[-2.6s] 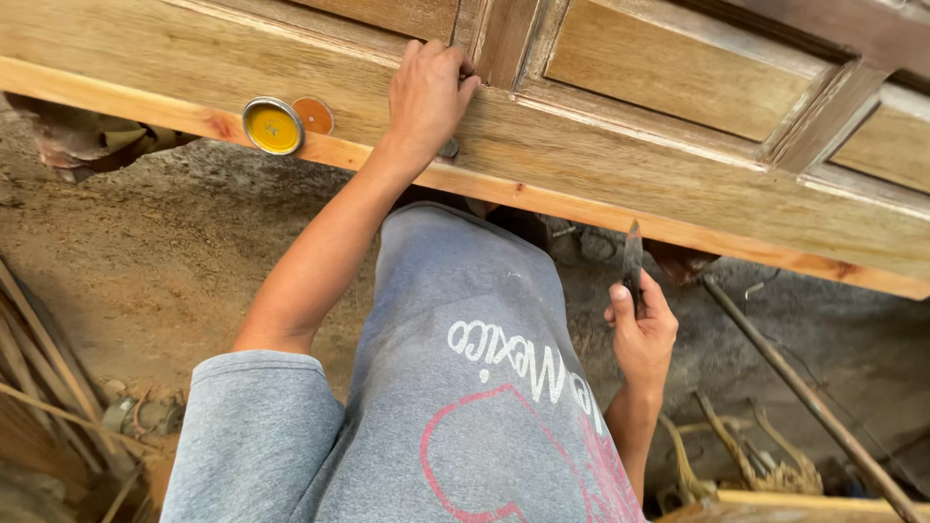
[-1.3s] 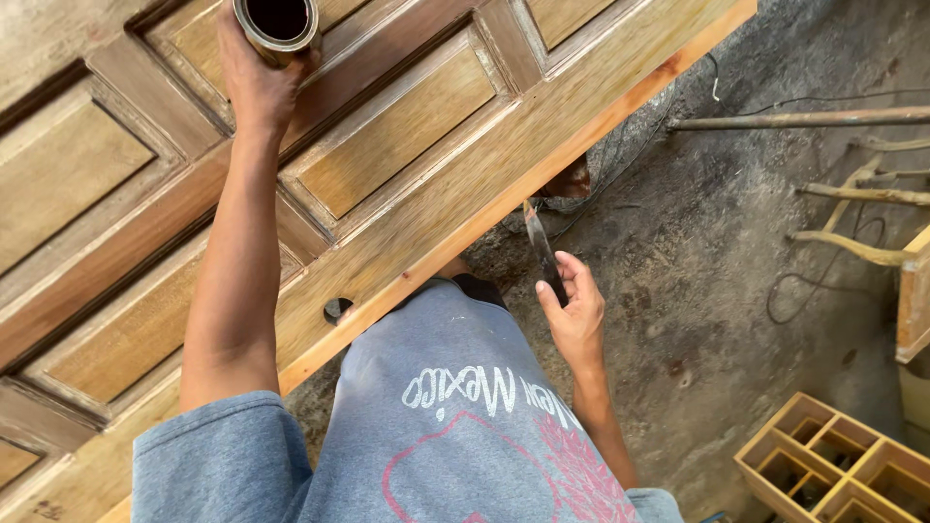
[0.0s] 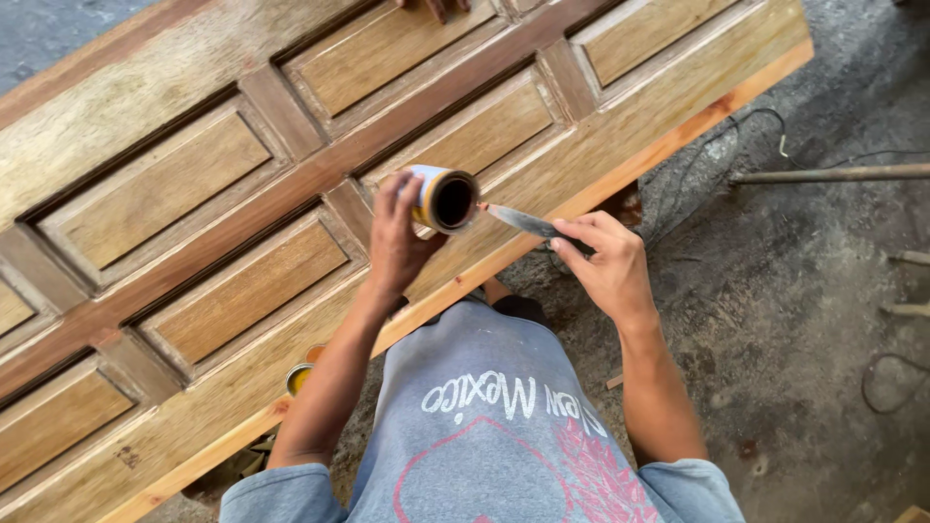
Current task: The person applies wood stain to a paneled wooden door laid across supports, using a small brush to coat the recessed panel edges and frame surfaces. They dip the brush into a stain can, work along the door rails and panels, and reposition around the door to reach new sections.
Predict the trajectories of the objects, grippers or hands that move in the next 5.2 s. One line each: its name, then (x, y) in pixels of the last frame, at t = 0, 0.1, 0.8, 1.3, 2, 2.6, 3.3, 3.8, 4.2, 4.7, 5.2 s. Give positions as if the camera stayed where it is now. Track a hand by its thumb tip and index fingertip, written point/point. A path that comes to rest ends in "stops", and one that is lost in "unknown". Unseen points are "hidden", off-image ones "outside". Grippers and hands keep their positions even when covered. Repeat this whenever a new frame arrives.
open stain can: (440, 199) (433, 197) (353, 106) (349, 79) stops
small metal putty knife: (533, 225) (541, 229) (583, 257) (665, 252) (656, 159) (579, 55) (586, 58) (580, 61) stops
left hand: (446, 231)/(421, 177) (437, 228)/(411, 174) (380, 127)/(319, 84) (389, 146)/(343, 128) (394, 108)/(357, 118) (399, 127)/(363, 129) stops
right hand: (554, 241)/(558, 217) (563, 246)/(567, 223) (596, 271)/(607, 258) (658, 279)/(667, 268) (659, 168)/(658, 152) (587, 60)/(579, 48) (593, 73)/(579, 55) (586, 76)/(573, 57) (587, 72)/(574, 53) (577, 79)/(562, 62) (585, 78)/(573, 58)

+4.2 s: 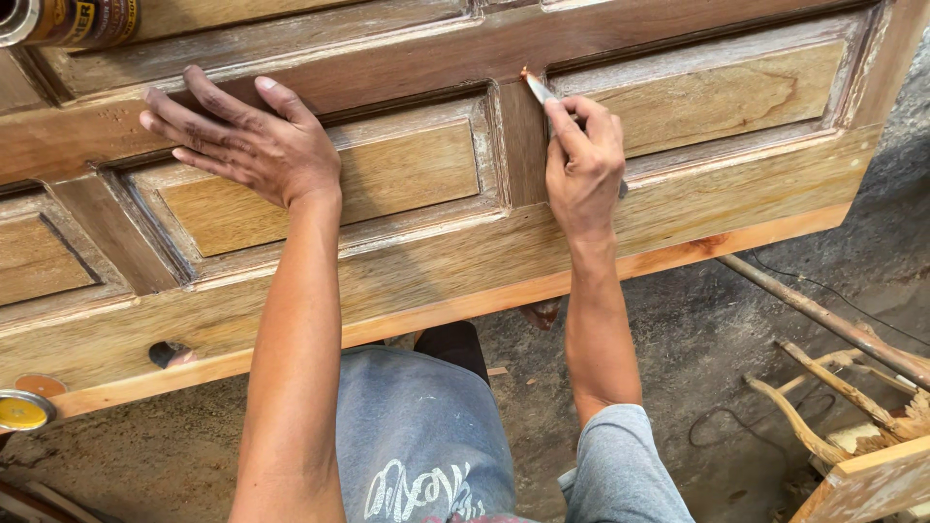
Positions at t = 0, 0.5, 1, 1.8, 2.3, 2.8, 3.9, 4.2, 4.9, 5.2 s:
small metal putty knife: (552, 105) (541, 117) (551, 109) (532, 124) (530, 117) (533, 122) (537, 101) (471, 136) (479, 125) (518, 98)
right hand: (562, 135)/(552, 102) (544, 139)/(530, 108) (557, 140)/(550, 107) (530, 141)/(516, 111) (528, 129)/(517, 103) (534, 138)/(520, 108) (550, 128)/(546, 88) (474, 176)/(477, 128) (489, 154)/(489, 122) (535, 114)/(527, 96)

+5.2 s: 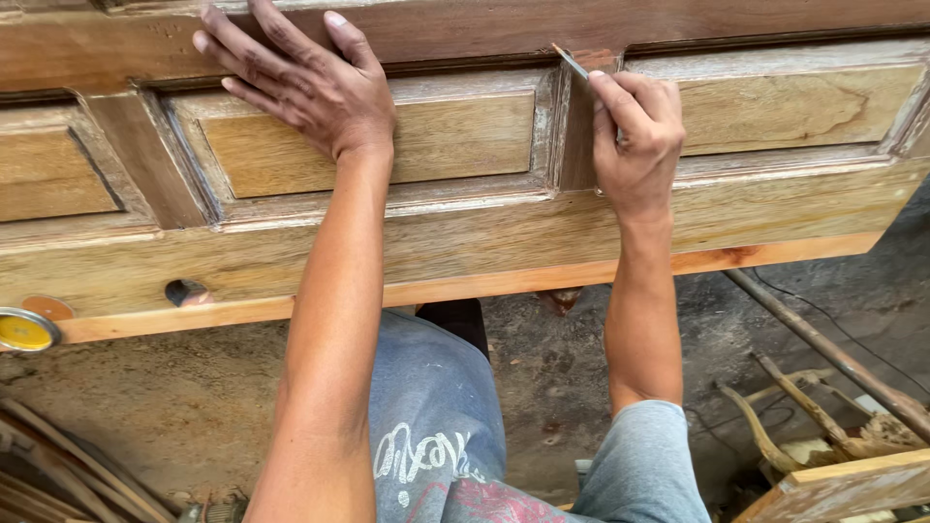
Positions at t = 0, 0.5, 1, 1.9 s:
small metal putty knife: (584, 76) (606, 65) (546, 100) (554, 89)
right hand: (598, 95)/(595, 75) (612, 78)/(586, 56) (543, 148)/(553, 101) (545, 139)/(554, 95)

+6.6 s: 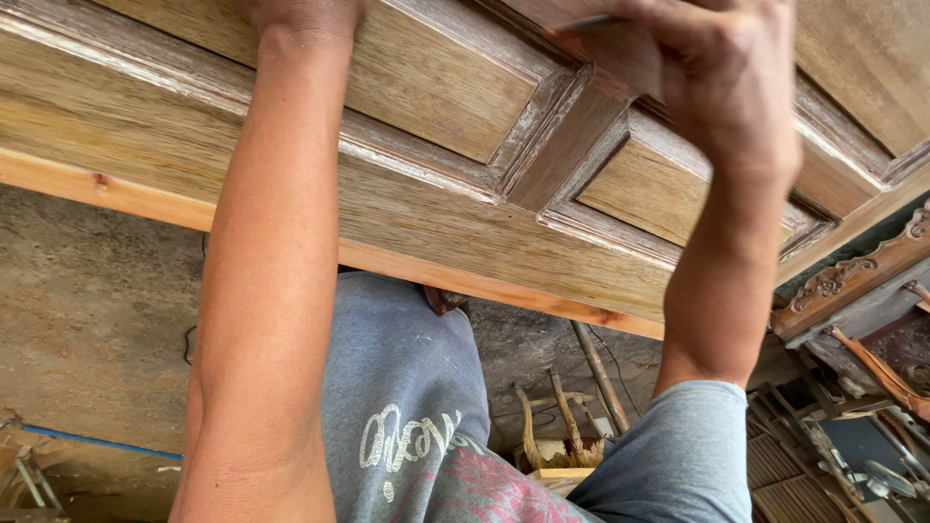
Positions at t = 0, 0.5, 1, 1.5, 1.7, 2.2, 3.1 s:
small metal putty knife: (599, 23) (611, 33) (658, 137) (663, 152) (738, 183) (737, 171) (746, 161)
right hand: (673, 18)/(622, 17) (689, 28)/(671, 49) (661, 161)/(675, 133) (656, 177)/(679, 149) (715, 203)/(747, 179) (706, 198)/(737, 174) (715, 191)/(742, 166)

